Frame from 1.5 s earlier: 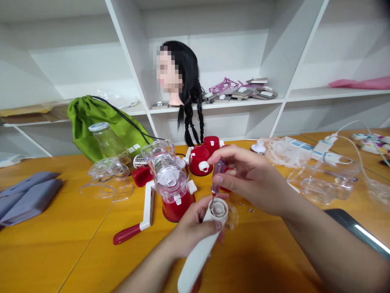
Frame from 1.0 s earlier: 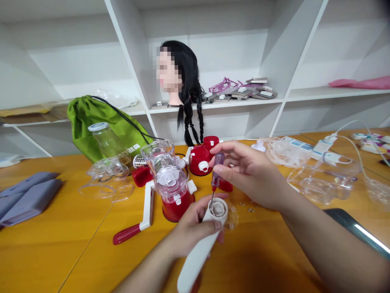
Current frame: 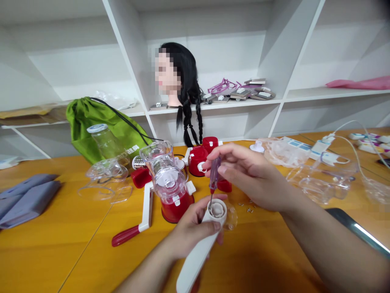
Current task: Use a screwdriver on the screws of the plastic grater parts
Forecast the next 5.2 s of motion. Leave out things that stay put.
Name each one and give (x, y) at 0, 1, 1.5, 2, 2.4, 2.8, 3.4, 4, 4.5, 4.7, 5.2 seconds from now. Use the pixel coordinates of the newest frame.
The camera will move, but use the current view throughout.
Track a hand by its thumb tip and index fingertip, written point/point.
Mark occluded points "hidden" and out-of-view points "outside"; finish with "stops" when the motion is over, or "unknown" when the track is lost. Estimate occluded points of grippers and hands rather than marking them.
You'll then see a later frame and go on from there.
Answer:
purple-handled screwdriver: (214, 179) (213, 180) (212, 187) (208, 191) (211, 186) (210, 183) (215, 184) (213, 185) (217, 181) (228, 172) hidden
left hand: (225, 227)/(226, 198) (224, 225)/(225, 198) (224, 224)/(223, 206) (220, 221)/(219, 211) (220, 225)/(219, 212) (222, 229)/(225, 205) (224, 230)/(225, 217) (225, 230)/(228, 202) (225, 232)/(229, 201) (224, 232)/(227, 202) (223, 226)/(223, 212)
right hand: (218, 172)/(210, 164) (216, 176)/(206, 167) (217, 185)/(201, 179) (216, 187)/(201, 189) (218, 186)/(201, 176) (208, 179)/(202, 167) (210, 180)/(214, 167) (208, 182)/(205, 172) (221, 164)/(212, 161) (226, 162)/(214, 161) (214, 208)/(217, 214)

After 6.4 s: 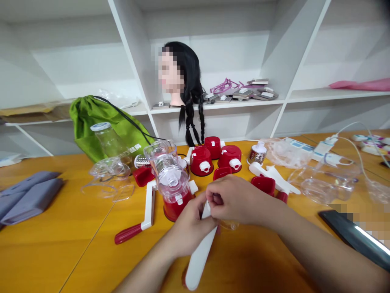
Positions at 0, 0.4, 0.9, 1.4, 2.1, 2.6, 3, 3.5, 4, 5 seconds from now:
white crank handle with red grip: (202, 247) (208, 239) (208, 238) (206, 237) (208, 224) (204, 228) (182, 231) (183, 228) (189, 250) (164, 292)
purple-handled screwdriver: hidden hidden hidden hidden (233, 174) (254, 200) (251, 235) (252, 238) (244, 239) hidden
left hand: (217, 220)/(224, 205) (217, 210)/(216, 183) (213, 215)/(211, 182) (213, 215)/(213, 181) (212, 203)/(205, 177) (205, 234)/(209, 202) (193, 237)/(209, 216) (192, 233)/(206, 210) (200, 228)/(201, 205) (145, 247)/(170, 235)
right hand: (218, 206)/(218, 207) (219, 203)/(219, 207) (213, 208)/(215, 215) (217, 206)/(215, 213) (222, 182)/(206, 163) (253, 182)/(242, 177) (254, 233)/(245, 229) (250, 237)/(244, 234) (246, 246)/(236, 241) unknown

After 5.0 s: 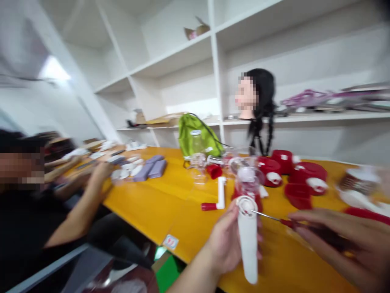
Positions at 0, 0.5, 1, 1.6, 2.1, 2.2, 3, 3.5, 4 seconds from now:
white crank handle with red grip: (248, 238) (221, 254) (258, 219) (256, 220) (256, 221) (256, 221) (248, 217) stops
purple-handled screwdriver: hidden hidden (340, 194) (309, 193) (306, 194) (307, 194) (299, 195) (295, 198) (295, 197)
left hand: (235, 206)/(250, 208) (212, 217)/(227, 210) (249, 183)/(268, 192) (258, 188)/(275, 195) (262, 191)/(279, 202) (263, 191)/(278, 207) (261, 193)/(266, 211) stops

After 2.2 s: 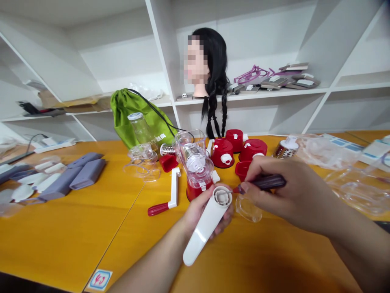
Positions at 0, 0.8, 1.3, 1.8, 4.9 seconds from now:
white crank handle with red grip: (207, 225) (198, 222) (199, 222) (198, 222) (201, 224)
purple-handled screwdriver: (255, 186) (247, 188) (243, 192) (243, 191) (243, 173)
left hand: (215, 184)/(229, 200) (212, 188)/(217, 209) (211, 188)/(217, 208) (213, 189)/(218, 208) (207, 183)/(222, 200)
right hand: (244, 185)/(256, 193) (237, 189)/(244, 191) (236, 193)/(243, 193) (233, 192)/(242, 196) (248, 171)/(248, 171)

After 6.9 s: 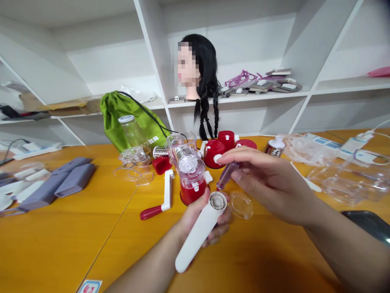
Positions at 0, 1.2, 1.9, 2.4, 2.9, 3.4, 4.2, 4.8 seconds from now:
purple-handled screwdriver: (225, 177) (235, 191) (244, 226) (243, 233) (225, 229) (227, 230) (239, 238) (238, 238)
left hand: (208, 187)/(228, 202) (208, 187)/(222, 212) (203, 186)/(222, 197) stops
right hand: (232, 176)/(219, 165) (224, 196)/(224, 195) (234, 215)/(232, 221) (238, 220)/(232, 224) (232, 234)/(226, 244) (234, 233)/(226, 243) (239, 228)/(235, 239) (240, 229)/(233, 239)

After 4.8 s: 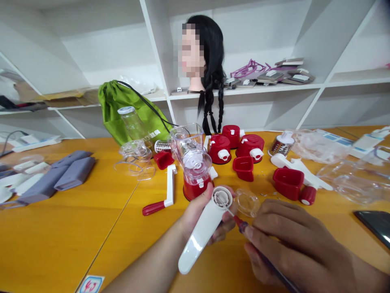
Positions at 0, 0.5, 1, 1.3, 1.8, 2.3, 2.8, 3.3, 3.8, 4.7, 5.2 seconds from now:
white crank handle with red grip: (205, 229) (208, 228) (198, 214) (200, 211) (200, 229) (211, 227) (188, 222) (193, 224) (192, 222) (203, 223) (210, 223)
purple-handled screwdriver: (253, 242) (278, 180) (270, 180) (269, 178) (242, 218) (249, 226) (255, 197) (238, 186) (235, 227) (269, 221) (274, 213)
small clear plastic cover: (247, 203) (247, 203) (247, 203) (247, 203) (247, 203) (247, 203) (244, 196) (228, 180) stops
left hand: (213, 184)/(232, 197) (218, 188)/(225, 194) (219, 214)/(225, 200) (218, 212)/(220, 194) (203, 197)/(204, 187) (214, 193)/(222, 182) (194, 191)/(213, 185) (199, 193)/(218, 188) (198, 189)/(214, 188) (212, 190)/(222, 187) (216, 191)/(225, 189)
right hand: (254, 231)/(248, 243) (268, 177)/(269, 179) (264, 180)/(265, 182) (264, 179)/(262, 179) (251, 226)/(249, 227) (254, 231)/(244, 228) (253, 209)/(245, 200) (240, 192)/(235, 184) (243, 243)/(236, 235) (269, 219)/(261, 212) (278, 217)/(274, 214)

